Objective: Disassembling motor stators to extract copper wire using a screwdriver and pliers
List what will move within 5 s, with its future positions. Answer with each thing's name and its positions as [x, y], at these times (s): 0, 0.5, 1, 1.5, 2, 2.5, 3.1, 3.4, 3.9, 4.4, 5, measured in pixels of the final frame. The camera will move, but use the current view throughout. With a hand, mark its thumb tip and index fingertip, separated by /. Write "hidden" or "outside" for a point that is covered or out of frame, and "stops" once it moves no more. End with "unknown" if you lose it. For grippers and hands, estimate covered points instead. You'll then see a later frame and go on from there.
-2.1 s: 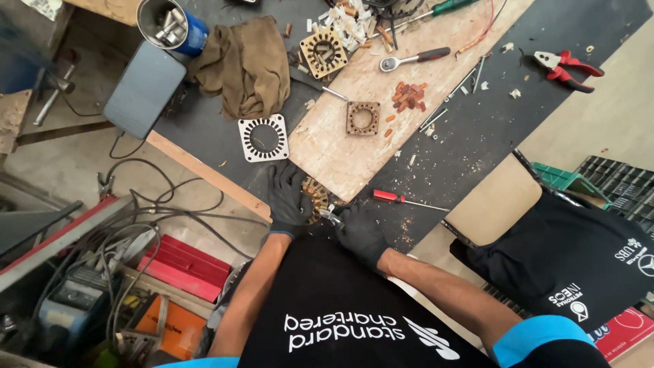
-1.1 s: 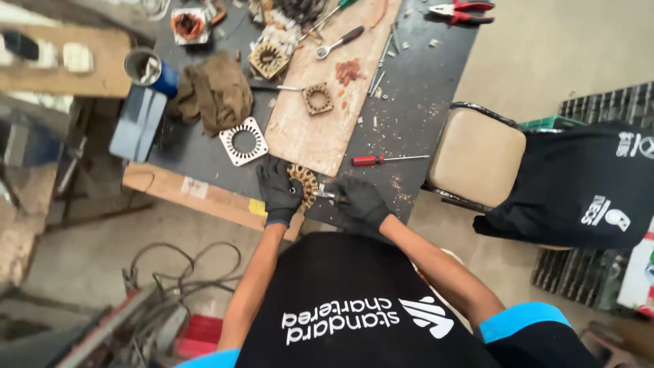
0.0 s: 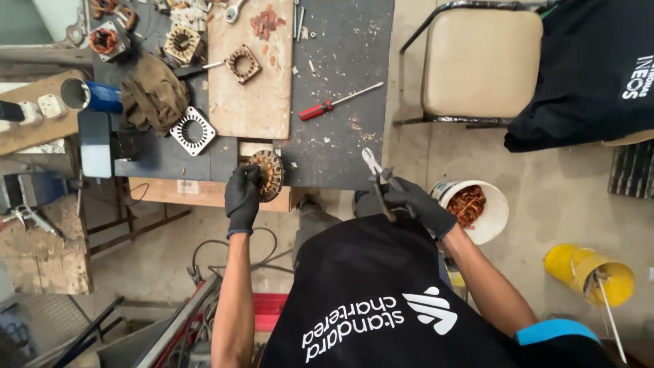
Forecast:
round motor stator with copper windings: [265, 175] [311, 181] [312, 161] [318, 138] [330, 135] [304, 130] [301, 127] [300, 130] [302, 132] stops
dark-handled pliers: [380, 178] [379, 167] [345, 151] [340, 138] [364, 133] [367, 137] [336, 138] [334, 138] [335, 140] [330, 141] [331, 142]
left hand: [253, 169]/[255, 169] [322, 159]/[316, 163] [330, 142]/[322, 152] [312, 135]/[309, 141] [321, 130]/[321, 130] [300, 120]/[300, 121] [296, 119]/[298, 122] [296, 121]/[299, 123] [298, 125]/[301, 125] stops
right hand: [382, 192]/[378, 182] [389, 193]/[386, 176] [341, 183]/[342, 168] [327, 167]/[338, 173] [370, 149]/[363, 144] [376, 161]/[359, 141] [345, 156]/[332, 149] [347, 158]/[334, 147] [352, 159]/[361, 159] [338, 164]/[333, 155] [343, 164]/[333, 140]

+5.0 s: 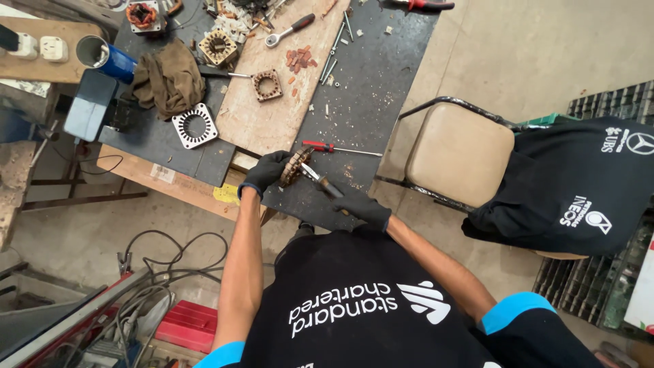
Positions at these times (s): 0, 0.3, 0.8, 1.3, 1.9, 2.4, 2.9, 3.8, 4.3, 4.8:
round motor stator with copper windings: [295, 166] [297, 165] [295, 165] [297, 165] [299, 167] [298, 168] [295, 165] [302, 153] [295, 148] [284, 161]
left hand: [292, 158]/[296, 158] [293, 158]/[296, 158] [293, 157]/[296, 157] [295, 158]/[299, 157] [297, 159]/[300, 158] [296, 160]/[299, 158] [293, 147]/[288, 145] [290, 145]/[291, 159] [281, 141]/[285, 159] [261, 158]/[247, 142]
right hand: [328, 207]/[325, 180] [323, 208]/[325, 188] [323, 207]/[325, 186] [323, 203]/[320, 198] [332, 207]/[332, 197] [323, 204]/[329, 193] [320, 196]/[323, 188] [312, 191]/[317, 173] [311, 190]/[319, 174] [318, 188]/[328, 188]

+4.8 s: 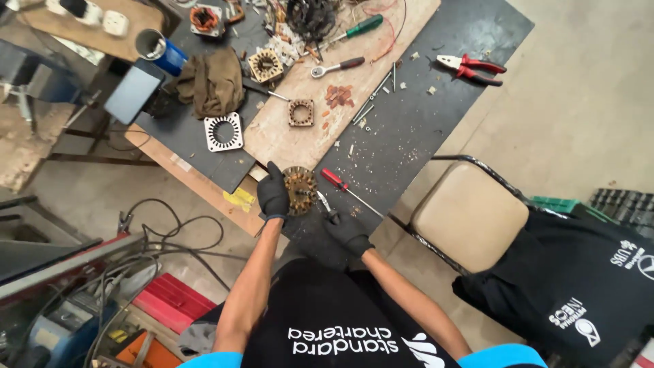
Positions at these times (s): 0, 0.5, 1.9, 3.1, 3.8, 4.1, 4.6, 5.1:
round motor stator with copper windings: [297, 190] [307, 217] [318, 223] [328, 223] [329, 221] [333, 221] [332, 223] [322, 217]
dark-handled pliers: [328, 208] [367, 222] [349, 255] [341, 263] [341, 256] [344, 252] [338, 250] [334, 251]
left hand: [276, 180]/[268, 162] [285, 226]/[268, 206] [330, 254]/[326, 254] [336, 212]/[338, 205] [336, 210]/[337, 205] [336, 214]/[339, 205] [334, 214]/[339, 204] [320, 214]/[329, 188]
right hand: [323, 224]/[333, 224] [358, 235]/[366, 230] [336, 259]/[340, 259] [332, 278]/[342, 265] [324, 266]/[338, 262] [329, 263]/[336, 273] [324, 255]/[333, 263] [323, 248]/[335, 251]

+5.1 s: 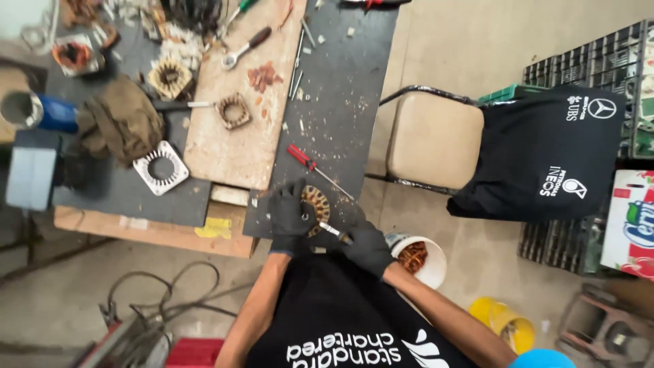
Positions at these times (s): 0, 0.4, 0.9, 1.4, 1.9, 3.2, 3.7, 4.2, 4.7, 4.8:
round motor stator with copper windings: [311, 210] [285, 197] [283, 194] [281, 192] [284, 197] [282, 189] [285, 190] [284, 196] stops
dark-handled pliers: [339, 235] [311, 224] [307, 224] [304, 229] [310, 227] [304, 227] [304, 223] [311, 224] stops
left hand: [307, 208]/[304, 178] [282, 197]/[280, 167] [280, 194]/[278, 162] [278, 188]/[274, 159] [279, 196]/[278, 168] [279, 182]/[279, 158] [282, 189]/[279, 161] [280, 195]/[279, 169] stops
right hand: [328, 237]/[340, 235] [312, 230]/[320, 224] [310, 233]/[316, 219] [308, 240]/[314, 224] [312, 239]/[315, 220] [308, 237]/[312, 222] [307, 230]/[313, 217] [310, 233]/[316, 217] stops

